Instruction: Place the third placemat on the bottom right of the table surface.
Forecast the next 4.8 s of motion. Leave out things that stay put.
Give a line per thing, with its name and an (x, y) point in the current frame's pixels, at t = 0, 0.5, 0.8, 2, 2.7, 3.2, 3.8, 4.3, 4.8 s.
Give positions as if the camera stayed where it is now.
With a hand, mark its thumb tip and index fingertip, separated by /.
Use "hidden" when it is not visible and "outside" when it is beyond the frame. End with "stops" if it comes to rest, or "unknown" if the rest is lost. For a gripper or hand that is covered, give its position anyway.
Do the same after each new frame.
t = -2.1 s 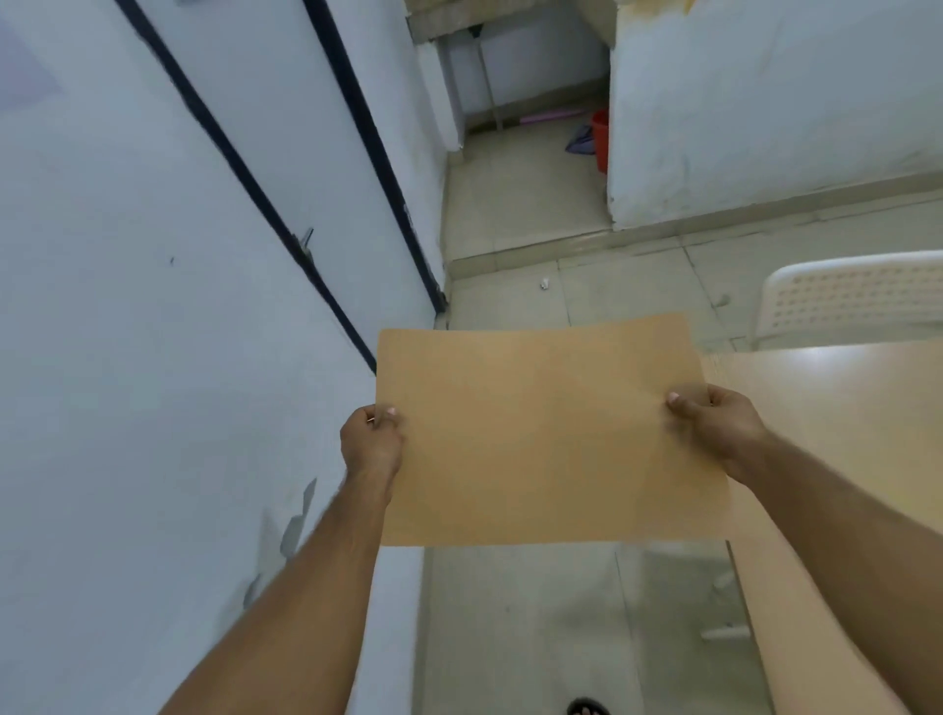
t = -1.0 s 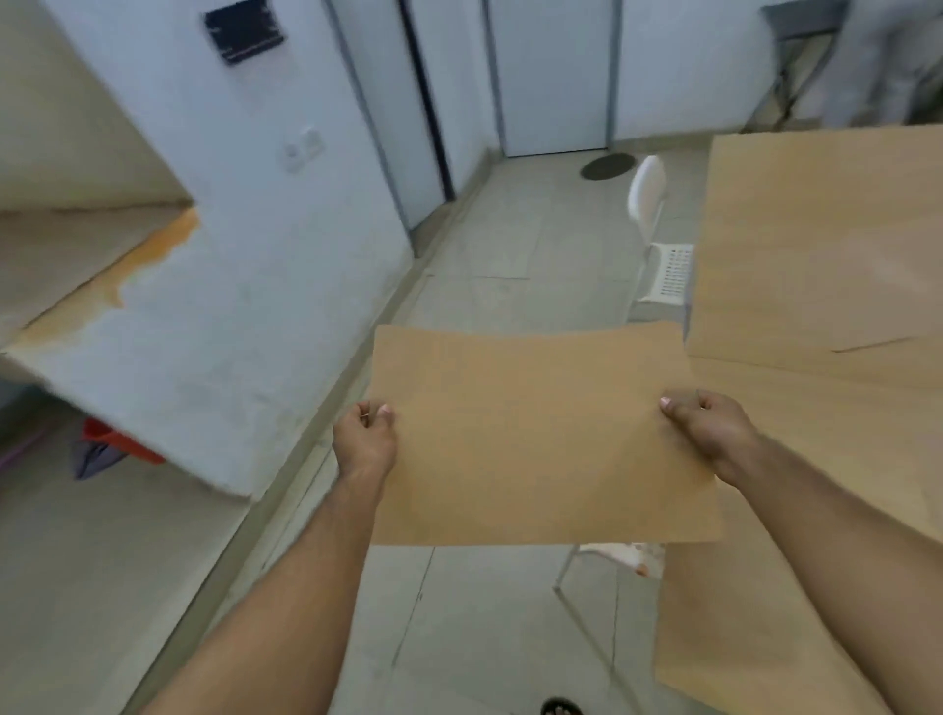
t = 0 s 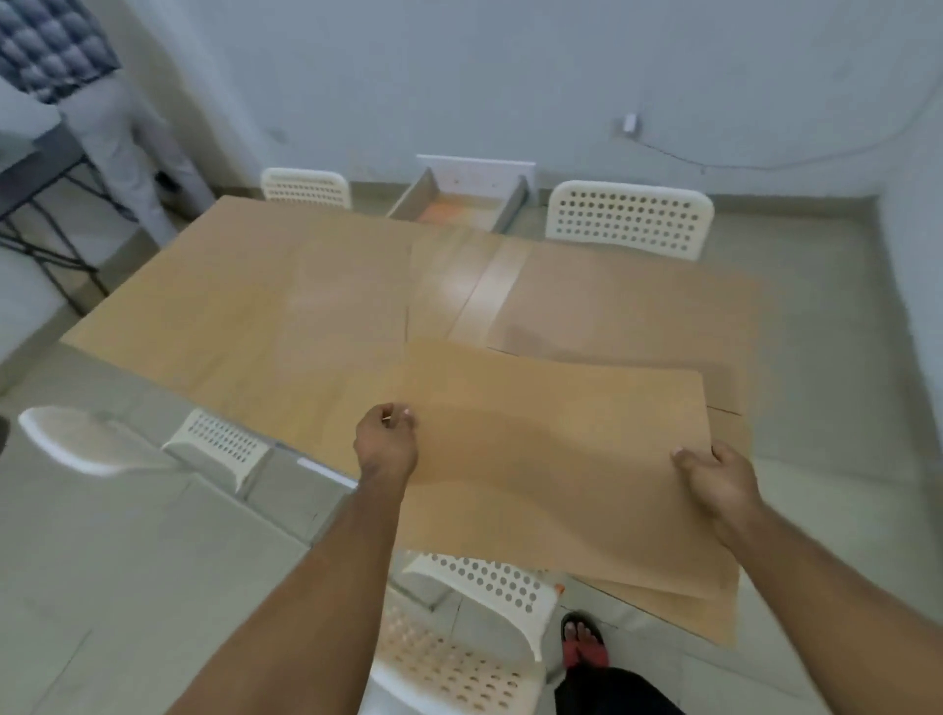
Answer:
tan placemat: (560, 464) (574, 479) (574, 476) (577, 476) (561, 476) (558, 482) (574, 476) (599, 479) (611, 490)
left hand: (403, 408)/(398, 410) (449, 395)/(441, 389) (483, 425)/(467, 388) (526, 450)/(513, 404) (649, 455)/(651, 426) (649, 464)/(649, 433) (563, 488)/(560, 444) (506, 444)/(513, 418) (516, 417)/(511, 376)
right hand: (678, 447)/(682, 441) (711, 489)/(748, 470) (629, 489)/(666, 454) (638, 479)/(670, 451) (666, 437)/(692, 416) (648, 528)/(680, 492) (644, 513)/(673, 481) (559, 451)/(573, 421) (557, 452)/(575, 422)

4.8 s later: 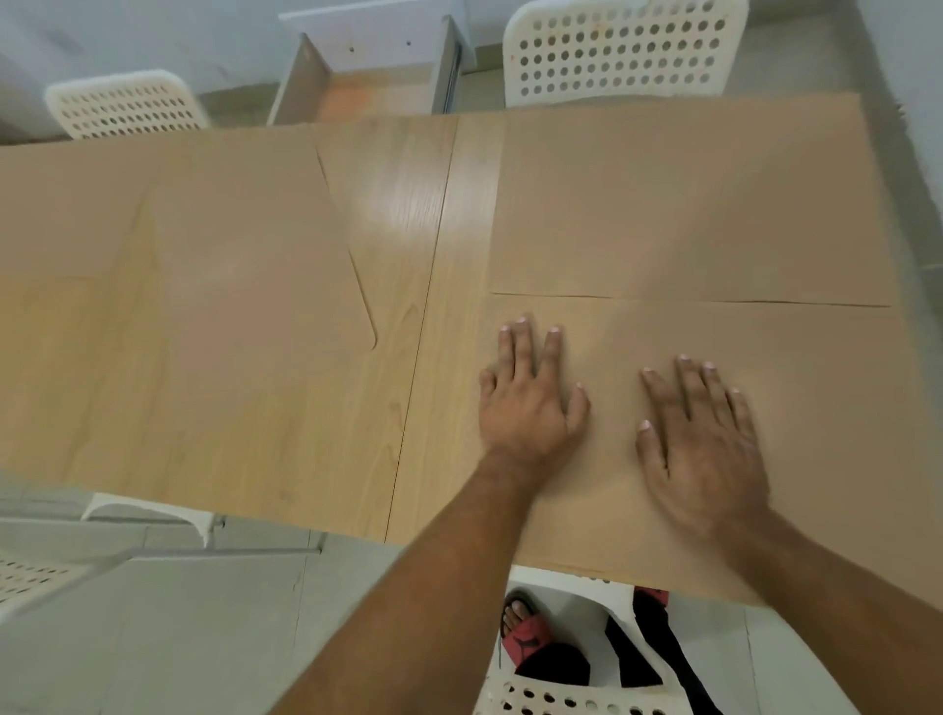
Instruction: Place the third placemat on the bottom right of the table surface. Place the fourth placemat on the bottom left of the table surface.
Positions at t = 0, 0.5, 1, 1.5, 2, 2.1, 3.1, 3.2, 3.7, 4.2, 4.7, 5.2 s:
tan placemat: (707, 442) (687, 446) (659, 449) (648, 421) stops
tan placemat: (258, 273) (258, 273) (258, 273) (258, 273) (258, 273) (258, 273) (269, 261) (265, 260) (251, 254) (256, 257) (242, 248) (196, 292)
left hand: (574, 389)/(548, 329) (580, 386)/(554, 326) (581, 383)/(555, 324) (526, 460)/(487, 395) (172, 573)/(163, 506) (137, 553)/(131, 490) (228, 393)/(234, 317) (229, 409)/(238, 320) (211, 389)/(232, 315) (198, 394)/(229, 328) (102, 304)/(151, 279) outside
right hand: (652, 426)/(659, 374) (675, 368)/(688, 321) (812, 388)/(874, 347) (571, 457)/(592, 379) (251, 518)/(295, 465) (228, 499)/(275, 462) (270, 380)/(272, 385) (271, 377)/(271, 382) (245, 341)/(241, 350) (238, 328)/(257, 332) (247, 322)/(251, 304) (161, 287)/(161, 285)

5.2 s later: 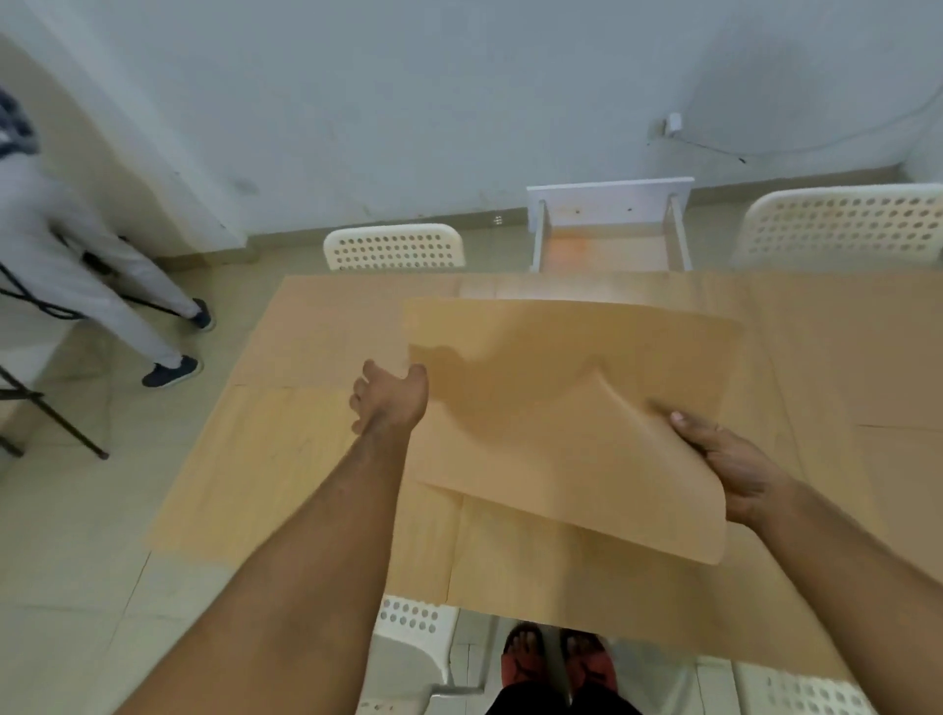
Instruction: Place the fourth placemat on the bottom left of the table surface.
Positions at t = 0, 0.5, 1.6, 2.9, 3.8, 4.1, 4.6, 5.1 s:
tan placemat: (567, 413) (479, 451) (249, 531) (275, 472) (273, 467) (279, 465) (291, 464) (292, 467)
left hand: (414, 366)/(368, 366) (307, 456)/(308, 464) (122, 496)/(119, 485) (235, 478)/(229, 439) (234, 472)/(229, 434) (265, 456)/(269, 421) (352, 455)/(368, 422) (348, 465)/(361, 433)
right hand: (669, 418)/(643, 414) (585, 432)/(556, 438) (360, 501)/(402, 487) (298, 486)/(347, 449) (304, 478)/(351, 443) (340, 455)/(380, 426) (370, 429)/(397, 406) (342, 511)/(369, 475)

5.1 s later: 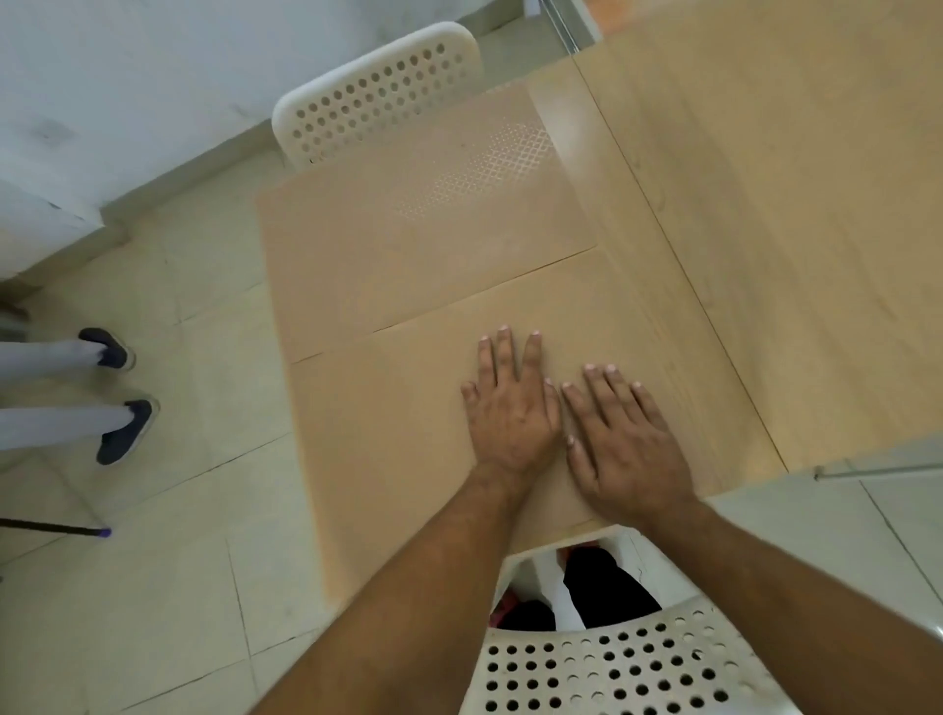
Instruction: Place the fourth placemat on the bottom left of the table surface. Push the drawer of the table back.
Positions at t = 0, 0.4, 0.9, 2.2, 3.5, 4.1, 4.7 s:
tan placemat: (479, 420) (482, 419) (488, 416) (488, 423) (469, 396) stops
left hand: (546, 384)/(531, 339) (475, 459)/(435, 405) (450, 457)/(398, 406) (405, 409)/(367, 365) outside outside outside
right hand: (575, 439)/(576, 383) (573, 437)/(575, 381) (408, 403)/(409, 362) (526, 336)/(536, 288) outside outside outside

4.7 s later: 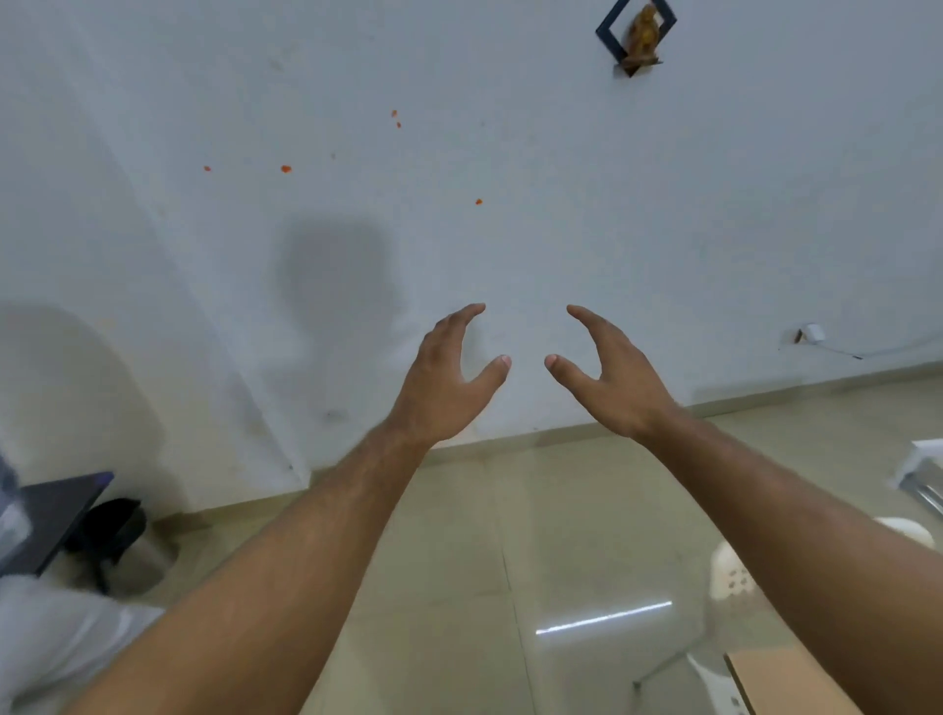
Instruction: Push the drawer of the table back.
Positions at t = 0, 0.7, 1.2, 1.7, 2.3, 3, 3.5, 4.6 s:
white table drawer: (925, 475) (925, 475) (925, 475) (925, 475) (925, 475) outside outside outside
left hand: (505, 353)/(481, 302) (664, 227)/(664, 197) (803, 188)/(806, 167) (935, 192)/outside outside outside outside outside
right hand: (552, 352)/(574, 303) (701, 235)/(734, 215) (839, 199)/(877, 185) outside outside outside outside outside

